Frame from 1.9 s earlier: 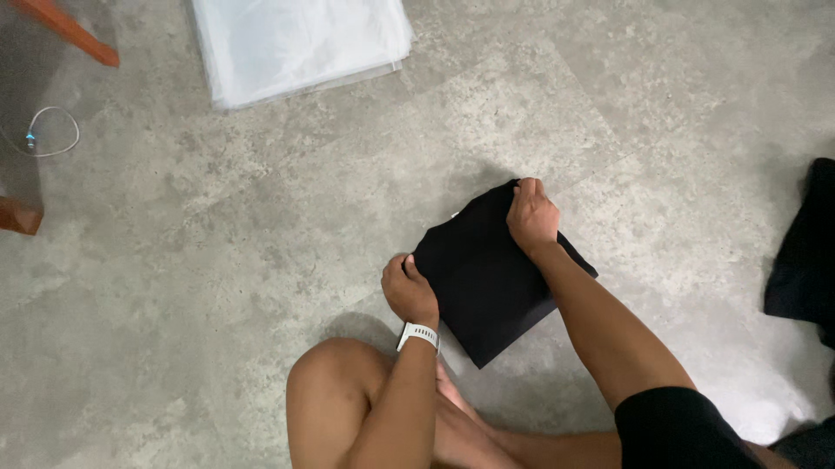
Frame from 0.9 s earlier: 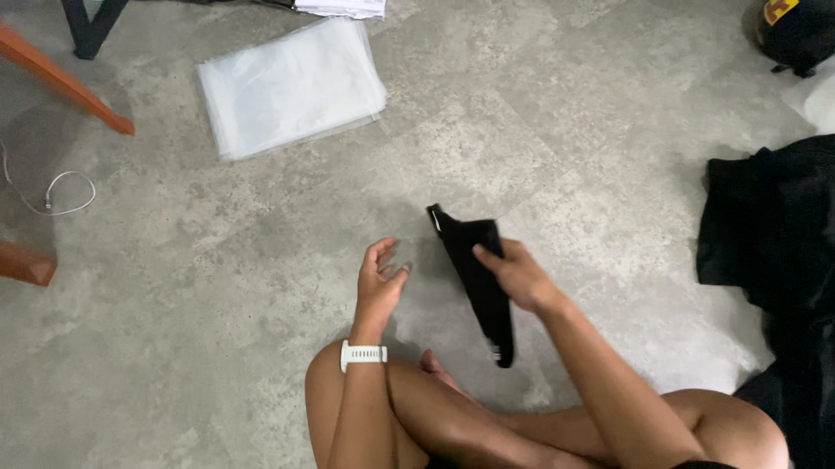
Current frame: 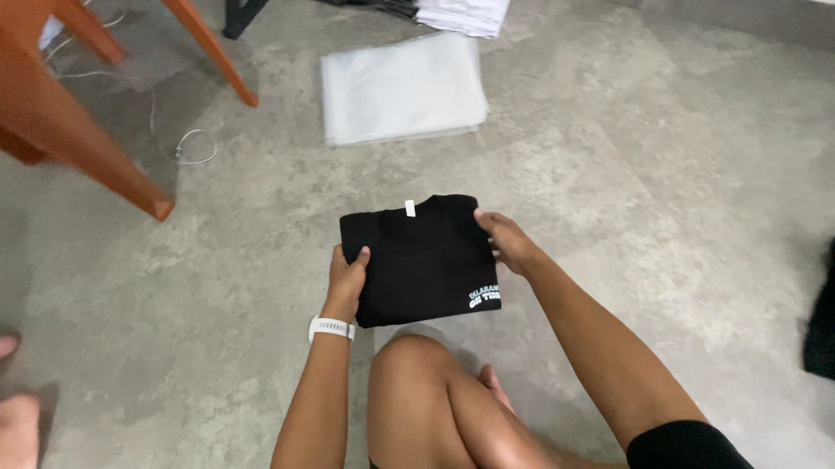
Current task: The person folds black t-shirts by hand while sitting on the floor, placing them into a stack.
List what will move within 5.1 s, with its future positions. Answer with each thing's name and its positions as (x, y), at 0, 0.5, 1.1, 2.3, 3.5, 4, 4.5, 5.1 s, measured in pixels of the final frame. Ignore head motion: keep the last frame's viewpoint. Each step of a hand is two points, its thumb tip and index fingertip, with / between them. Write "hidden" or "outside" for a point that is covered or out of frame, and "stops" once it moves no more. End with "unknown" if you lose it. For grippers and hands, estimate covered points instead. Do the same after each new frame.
folded black t-shirt with small white logo: (420, 262) (403, 272) (414, 273) (422, 273) (419, 273) (371, 253) hidden hidden
left hand: (368, 246)/(358, 244) (352, 286)/(346, 284) (357, 283)/(353, 279) (354, 246)/(356, 241) (410, 288)/(392, 256) (373, 282)/(341, 263) (491, 247)/(471, 235) outside
right hand: (476, 208)/(479, 215) (446, 256)/(460, 251) (461, 260)/(471, 257) (464, 229)/(470, 229) (429, 273)/(438, 242) (514, 313)/(522, 280) outside outside

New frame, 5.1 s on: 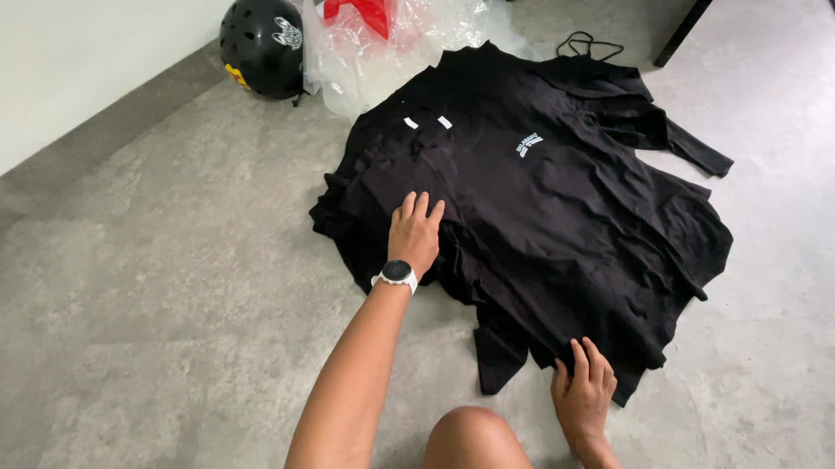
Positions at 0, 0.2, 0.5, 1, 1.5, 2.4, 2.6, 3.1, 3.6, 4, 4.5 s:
black long-sleeve shirt with clock graphic: (561, 215) (562, 212) (566, 216) (570, 221) (485, 310) outside outside (166, 418) (191, 375) (180, 432) (206, 414)
left hand: (428, 225)/(441, 203) (431, 218)/(450, 200) (438, 202)/(444, 200) (398, 192)/(406, 187) (168, 443)/(175, 455) outside outside outside outside outside outside
right hand: (561, 362)/(575, 342) (572, 360)/(575, 345) (582, 363)/(576, 352) (609, 336)/(625, 319) (659, 420)/(632, 353) outside outside (285, 367)/(283, 336) (359, 418)/(332, 393) (338, 404)/(309, 385) (399, 390)/(372, 367)

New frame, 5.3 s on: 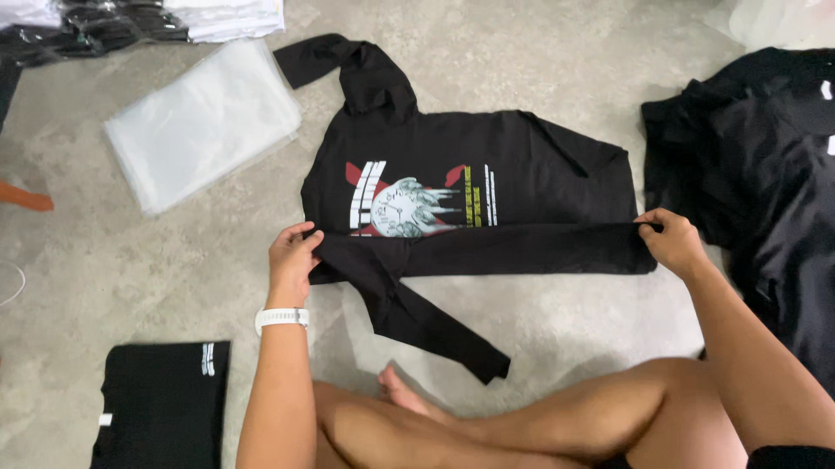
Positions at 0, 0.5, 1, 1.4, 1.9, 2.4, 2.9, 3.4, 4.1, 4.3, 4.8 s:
left hand: (321, 232)/(315, 225) (308, 263)/(284, 253) (315, 273)/(306, 272) (365, 255)/(353, 261) (368, 221)/(371, 216) (352, 187)/(345, 177) (399, 215)/(391, 227) (379, 231)/(371, 242) (364, 250)/(350, 244) (364, 244)/(351, 241) (339, 242)/(334, 250)
right hand: (647, 229)/(636, 227) (636, 238)/(666, 221) (623, 250)/(654, 230) (449, 348)/(459, 333) (416, 311)/(407, 333) (406, 249)/(404, 242) (413, 276)/(407, 273) (499, 266)/(494, 261) (548, 217)/(546, 218) (555, 220)/(559, 211) (582, 204)/(595, 182)

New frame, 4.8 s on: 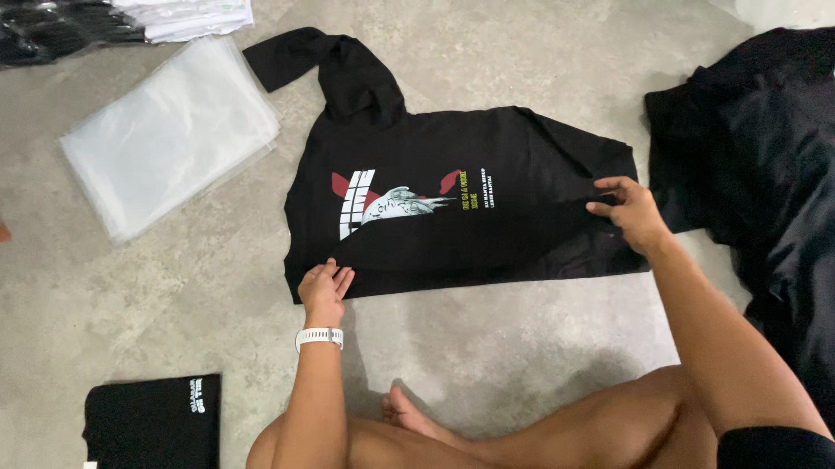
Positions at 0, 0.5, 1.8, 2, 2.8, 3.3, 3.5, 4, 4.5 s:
black long-sleeve shirt with clock graphic: (463, 206) (465, 204) (484, 269) (487, 264) (499, 292) (497, 291) (488, 287) (489, 289) (479, 290)
left hand: (332, 258)/(327, 266) (296, 288)/(289, 301) (340, 256)/(324, 256) (353, 193)/(323, 184) (327, 283)/(322, 284) (335, 295)/(325, 302) (337, 305)/(330, 310) (355, 288)/(342, 282) (361, 291)/(352, 280)
right hand: (589, 207)/(601, 182) (623, 258)/(666, 253) (596, 243)/(616, 215) (604, 220)/(608, 205) (673, 252)/(667, 242) (669, 250)/(674, 242) (650, 263)/(657, 255) (386, 224)/(387, 194) (409, 157)/(418, 157)

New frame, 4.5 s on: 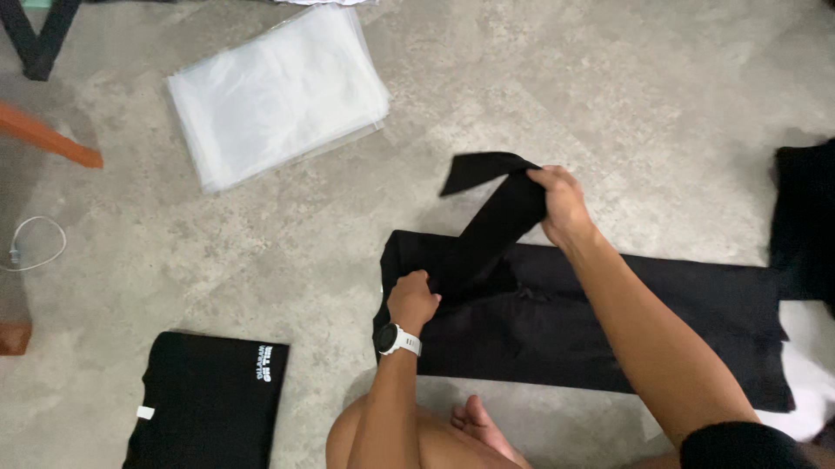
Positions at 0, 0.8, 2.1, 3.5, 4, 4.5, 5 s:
black long-sleeve shirt with clock graphic: (574, 323) (593, 335) (566, 320) (577, 324) (583, 331) (580, 330) (567, 327)
left hand: (438, 296)/(427, 283) (432, 306)/(437, 308) (381, 288)/(395, 277) (456, 247)/(435, 250) (577, 379)/(563, 318) (557, 335)/(543, 330) (506, 322)/(482, 314)
right hand: (527, 169)/(534, 171) (683, 436)/(707, 420) (686, 368)/(696, 345) (747, 340)/(753, 334) (760, 384)/(720, 344) (499, 254)/(499, 252) (516, 224)/(508, 226)

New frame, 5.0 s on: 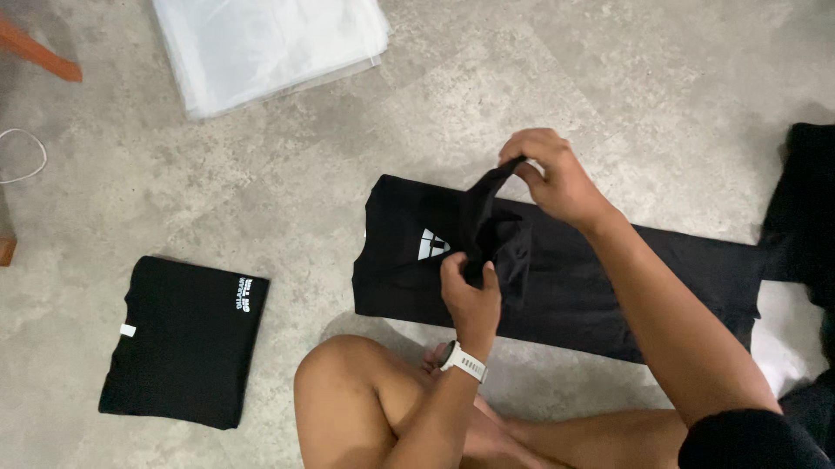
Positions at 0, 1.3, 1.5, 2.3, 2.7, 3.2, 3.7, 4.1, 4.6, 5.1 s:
black long-sleeve shirt with clock graphic: (551, 274) (588, 285) (571, 282) (571, 286) (564, 284) stops
left hand: (492, 266)/(469, 258) (543, 236)/(546, 232) (500, 240)/(501, 227) (533, 225)/(546, 215) (505, 229)/(510, 217) (525, 230)/(517, 233) (522, 242)/(517, 236) (533, 225)/(529, 230) (489, 218)/(480, 209) (501, 247)/(499, 241)
right hand: (513, 165)/(505, 166) (762, 292)/(708, 246) (595, 279)/(582, 230) (537, 423)/(517, 391) (494, 394)/(487, 375) (511, 394)/(494, 370) (546, 262)/(546, 253) (555, 256)/(546, 251) (536, 246)/(544, 245) (564, 266)/(564, 264)

